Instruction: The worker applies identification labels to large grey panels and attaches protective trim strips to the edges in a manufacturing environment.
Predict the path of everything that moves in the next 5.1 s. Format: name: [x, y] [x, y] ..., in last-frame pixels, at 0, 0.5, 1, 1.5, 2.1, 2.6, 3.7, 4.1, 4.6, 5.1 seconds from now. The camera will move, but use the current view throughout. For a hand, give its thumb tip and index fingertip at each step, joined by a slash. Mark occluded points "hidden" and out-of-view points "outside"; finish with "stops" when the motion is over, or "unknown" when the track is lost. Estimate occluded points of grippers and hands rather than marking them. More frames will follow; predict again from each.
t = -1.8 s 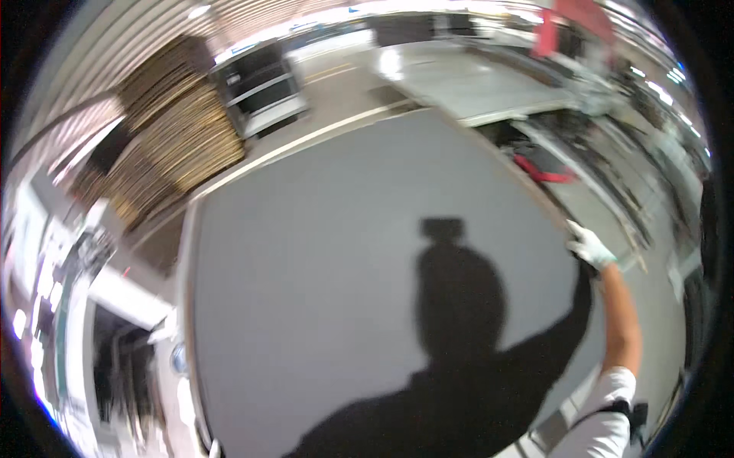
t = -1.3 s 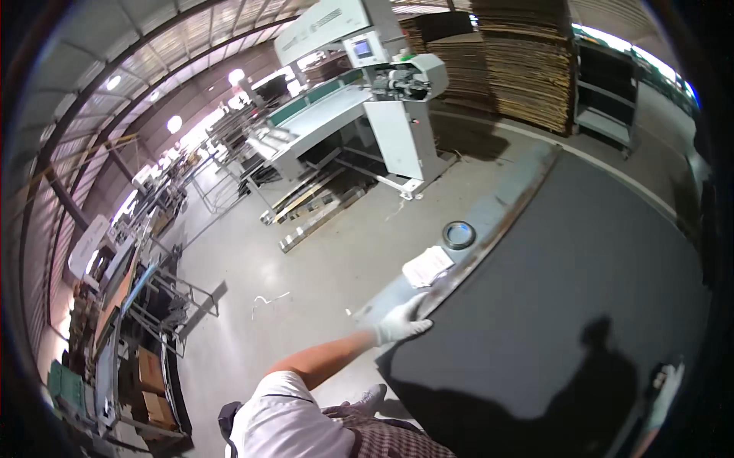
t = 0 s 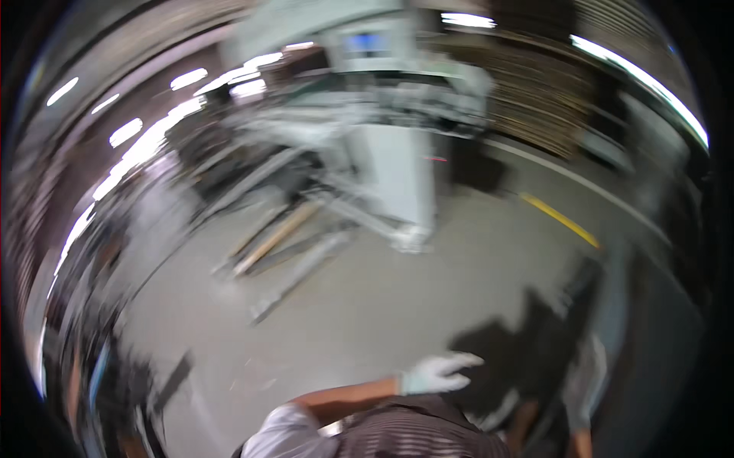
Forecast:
stack of large grey panels: [659, 355] [659, 355] [659, 355] [659, 355] [659, 355] [659, 355] [658, 377] [663, 341] [653, 316] [656, 327]
long rusty metal bar: hidden [631, 337] [631, 337] [664, 295] [641, 349] [613, 422] [615, 385] [638, 313] [647, 273] [643, 260]
left hand: [465, 382]/[476, 363] [548, 253]/[557, 252] [630, 296]/[636, 313] [631, 291]/[631, 307] [629, 289]/[628, 302] unknown
right hand: [582, 358]/[590, 338] [595, 331]/[605, 323] [584, 336]/[596, 330] [614, 259]/[620, 278] [603, 312]/[603, 327] [582, 345]/[571, 357] [597, 327]/[576, 326] [617, 270]/[597, 266] [629, 259]/[614, 261] [596, 226]/[592, 227]

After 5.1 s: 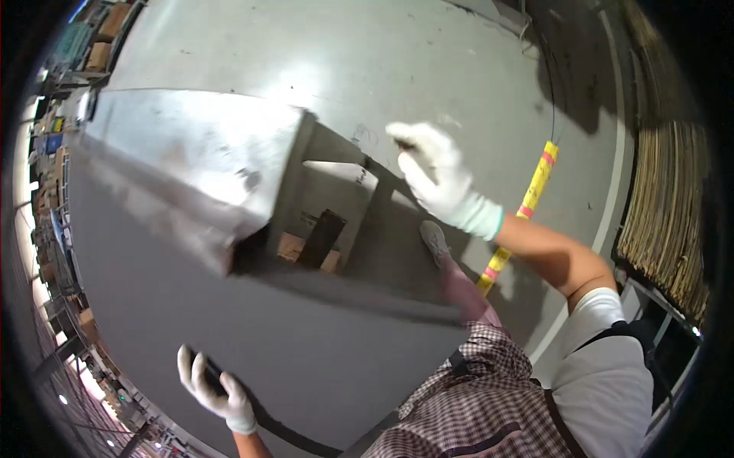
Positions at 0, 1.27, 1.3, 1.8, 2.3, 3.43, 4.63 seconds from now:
long rusty metal bar: hidden [425, 438] [430, 439] outside outside [253, 457] [268, 457]
left hand: [222, 370]/[200, 353] [349, 394]/[349, 371] [350, 402]/[349, 380] outside outside/[292, 457] [258, 446]/[258, 438] [257, 436]/[254, 428]
right hand: [401, 169]/[391, 149] [577, 412]/[584, 390] [605, 399]/[610, 374] [630, 264]/[619, 252] [540, 204]/[525, 196] [415, 89]/[404, 90] [453, 85]/[432, 76]

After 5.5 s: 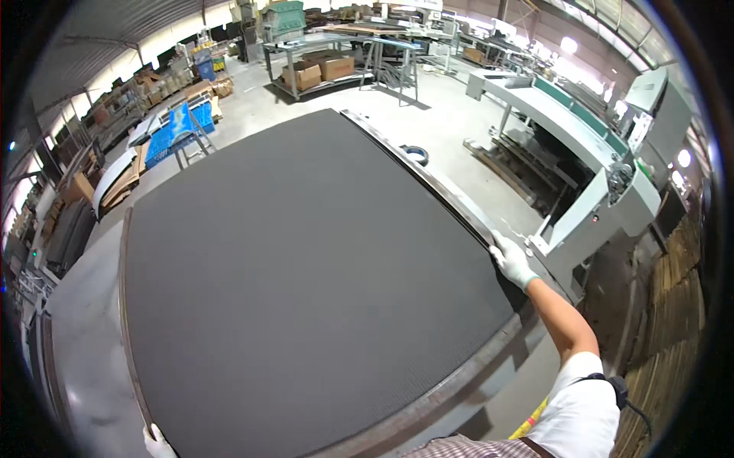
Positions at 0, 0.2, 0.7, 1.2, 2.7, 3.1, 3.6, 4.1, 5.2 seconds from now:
stack of large grey panels: [304, 281] [304, 281] [298, 278] [271, 273] stops
long rusty metal bar: [424, 177] [409, 165] [417, 164] [381, 151] stops
long rusty metal bar: [124, 321] [118, 312] [136, 298] [122, 344] stops
long rusty metal bar: [442, 398] [442, 398] [442, 398] [442, 398] [335, 454] outside [452, 437] hidden hidden
left hand: [153, 423]/[147, 423] [143, 408]/[137, 410] [152, 394]/[150, 404] outside outside outside [359, 443]/[370, 435] [400, 448]/[390, 449] [374, 166]/[360, 154]
right hand: [490, 247]/[492, 230] [476, 233]/[478, 215] [466, 226]/[474, 217] [543, 262]/[547, 247] [534, 257]/[526, 262] [544, 285]/[537, 284] [542, 369]/[536, 367] [489, 383]/[479, 384] [452, 165]/[448, 168]

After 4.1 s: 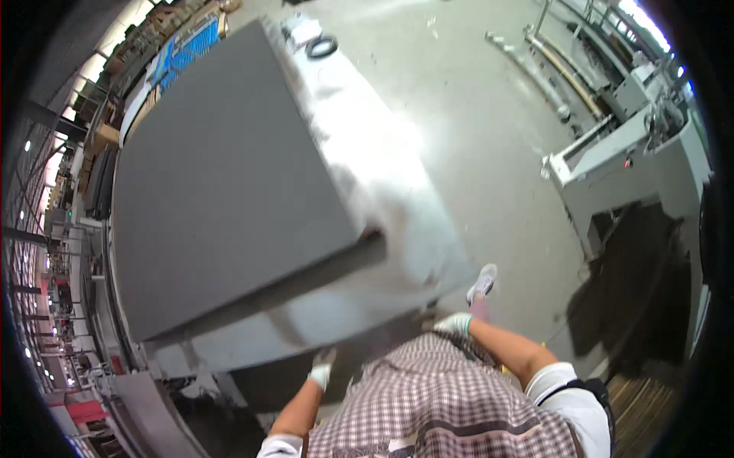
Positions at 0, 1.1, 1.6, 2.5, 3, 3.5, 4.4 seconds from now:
stack of paper labels: [304, 31] [311, 34] outside outside outside outside [233, 4]
left hand: [321, 356]/[318, 353] [325, 49]/[308, 38] [330, 11]/[320, 6] outside outside/[279, 1] [266, 4]/[267, 4] [245, 18]/[249, 16]
right hand: [416, 325]/[408, 320] [446, 45]/[442, 48] [307, 17]/[296, 17] outside [249, 2]/[250, 9] [257, 9]/[255, 12] [222, 44]/[217, 49]

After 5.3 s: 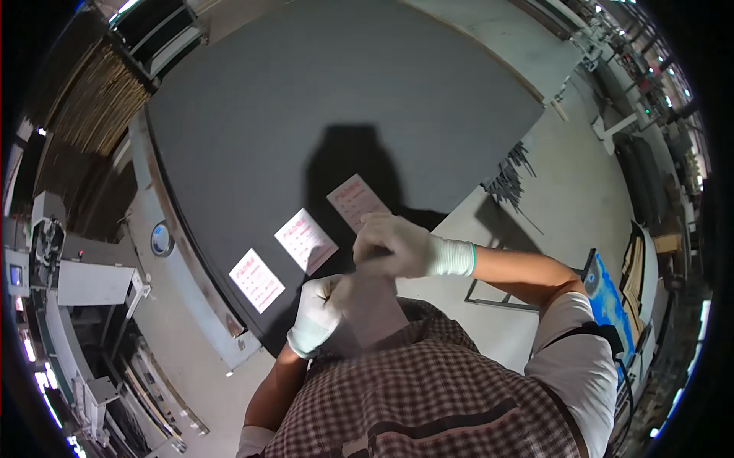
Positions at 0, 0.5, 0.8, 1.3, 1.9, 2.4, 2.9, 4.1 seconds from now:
long rusty metal bar: [487, 52] [487, 52] [487, 52] [487, 52] [487, 52] [487, 52] [487, 52] [435, 26]
stack of paper labels: [369, 309] [418, 271] [437, 268] [429, 244] [421, 248] [471, 213] [506, 194] [467, 203]
paper label with red print: hidden [410, 223] [427, 163] [414, 166] [422, 157] stops
paper label with red print: hidden hidden [416, 160] [400, 164] [413, 111] [466, 128] stops
left hand: [356, 289]/[355, 298] [418, 261]/[408, 263] [438, 243]/[431, 247] [413, 213]/[404, 208] [412, 220]/[395, 198] [456, 189]/[454, 202] [500, 175]/[495, 179] [446, 192]/[423, 177]
right hand: [366, 266]/[367, 250] [419, 210]/[410, 202] [418, 145]/[404, 136] [403, 150]/[392, 144] [426, 103]/[418, 97] [470, 155]/[465, 138] [485, 98]/[480, 78] [502, 69]/[497, 77]

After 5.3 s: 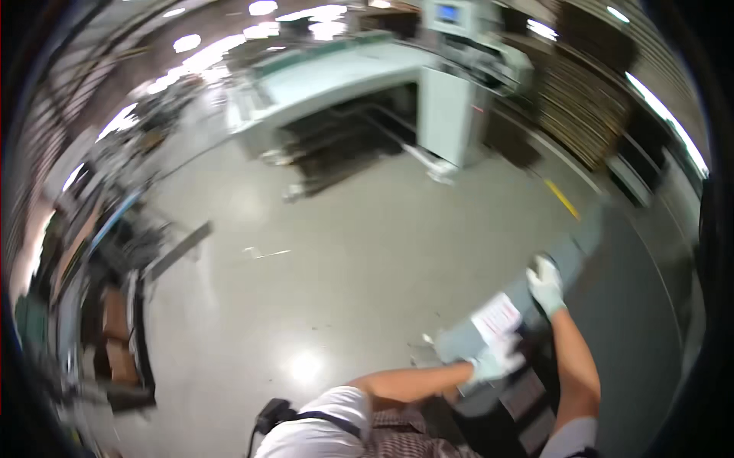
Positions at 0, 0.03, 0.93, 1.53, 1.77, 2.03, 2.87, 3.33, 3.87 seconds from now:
black tape roll: [541, 270] [542, 269] [304, 302] [238, 376] [232, 424] [200, 435] outside outside outside
left hand: [509, 350]/[511, 336] [516, 357]/[517, 339] [312, 296]/[316, 280] [244, 370]/[255, 349] [242, 411]/[250, 394] [213, 420]/[224, 413] outside outside outside
right hand: [520, 267]/[526, 254] [528, 269]/[537, 258] [315, 320]/[322, 314] [257, 392]/[264, 382] [250, 433]/[258, 428] [228, 450]/[223, 436] outside outside outside

